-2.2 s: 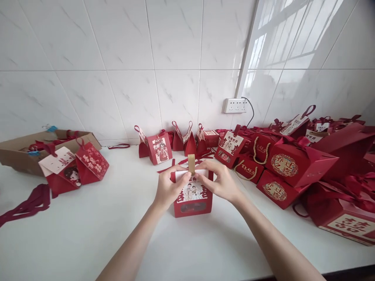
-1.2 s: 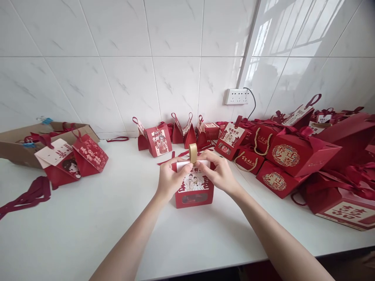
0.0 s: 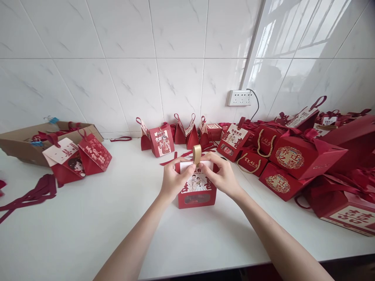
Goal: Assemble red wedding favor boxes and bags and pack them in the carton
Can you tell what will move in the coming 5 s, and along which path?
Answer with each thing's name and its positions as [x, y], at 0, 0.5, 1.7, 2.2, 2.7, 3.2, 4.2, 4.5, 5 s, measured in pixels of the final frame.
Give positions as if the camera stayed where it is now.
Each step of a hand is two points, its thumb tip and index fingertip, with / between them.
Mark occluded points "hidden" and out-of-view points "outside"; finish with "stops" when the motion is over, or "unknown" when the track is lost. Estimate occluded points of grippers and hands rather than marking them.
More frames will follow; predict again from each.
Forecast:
left hand: [194, 165]/[193, 167] [194, 165]/[192, 167] [195, 167]/[191, 169] [195, 165]/[192, 170] [192, 162]/[190, 166] [191, 173]/[194, 157] [196, 167]/[195, 172] [191, 167]/[195, 160] [188, 166]/[185, 153]
right hand: [200, 164]/[196, 165] [200, 164]/[196, 165] [202, 164]/[198, 166] [203, 165]/[198, 167] [201, 163]/[201, 156] [209, 162]/[201, 160] [201, 167]/[200, 167] [194, 177]/[197, 164] [210, 162]/[202, 165]

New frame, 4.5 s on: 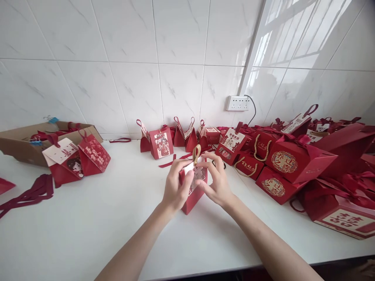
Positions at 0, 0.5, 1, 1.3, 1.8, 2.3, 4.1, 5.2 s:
red window favor box with white wedding couple card and gold loop: [193, 189] [198, 185] [195, 189] [196, 190] [197, 191] [196, 191] [206, 171] [196, 171]
left hand: [191, 169]/[194, 162] [188, 168]/[185, 155] [192, 167]/[186, 170] [194, 169]/[187, 170] [194, 169]/[188, 171] [195, 170]/[188, 170] [202, 183]/[202, 164] [202, 195]/[175, 157]
right hand: [193, 179]/[197, 167] [209, 165]/[201, 168] [200, 168]/[200, 163] [200, 168]/[202, 164] [200, 168]/[200, 161] [200, 167]/[201, 165] [203, 162]/[192, 170] unknown

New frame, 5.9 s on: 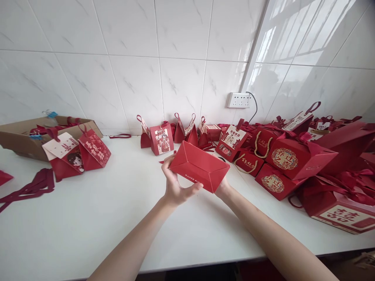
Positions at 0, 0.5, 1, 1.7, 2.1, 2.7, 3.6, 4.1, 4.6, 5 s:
red window favor box with white wedding couple card and gold loop: [199, 166] [195, 178] [196, 183] [194, 177] [212, 163] [192, 165] [194, 188] [199, 188] [241, 214] [195, 183]
left hand: [201, 185]/[178, 158] [184, 157]/[182, 153] [198, 168]/[191, 170] [182, 156]/[184, 163] [182, 154]/[185, 152] unknown

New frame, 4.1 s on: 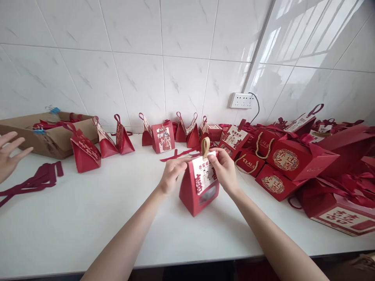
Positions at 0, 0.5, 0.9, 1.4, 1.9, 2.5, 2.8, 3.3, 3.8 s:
red window favor box with white wedding couple card and gold loop: [200, 186] [241, 212] [196, 181] [197, 184] [198, 201] [202, 201] [202, 188] [197, 190] [198, 189]
left hand: [189, 162]/[199, 164] [191, 160]/[199, 170] [191, 159]/[190, 157] [194, 161]/[187, 166] [189, 164]/[187, 171] [191, 157]/[186, 171] [192, 158]/[189, 170] [196, 162]/[189, 169] [196, 161]/[190, 170]
right hand: [208, 155]/[209, 153] [226, 156]/[209, 167] [204, 157]/[210, 165] [205, 156]/[209, 164] [204, 160]/[212, 171] [203, 162]/[205, 171] unknown

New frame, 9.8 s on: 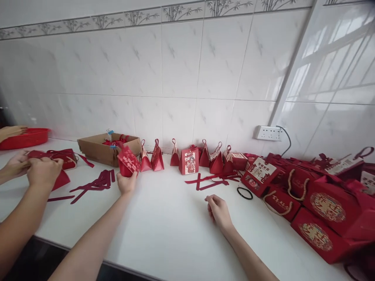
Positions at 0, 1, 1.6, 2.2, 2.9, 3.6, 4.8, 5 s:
red floral favor box with gold characters and red ribbon loop: [128, 162] [226, 202] [220, 206] stops
left hand: [136, 171]/[123, 171] [216, 188]/[215, 181] [219, 190]/[219, 191] [219, 188]/[219, 192] [219, 193]/[217, 192] [217, 192]/[217, 193] [222, 193]/[220, 193] [222, 192]/[219, 195]
right hand: [207, 197]/[206, 204] [226, 190]/[228, 193] [225, 188]/[222, 184] [226, 191]/[224, 184] [226, 192]/[224, 186] [225, 192]/[225, 184] [224, 183]/[224, 183] [226, 187]/[224, 182]

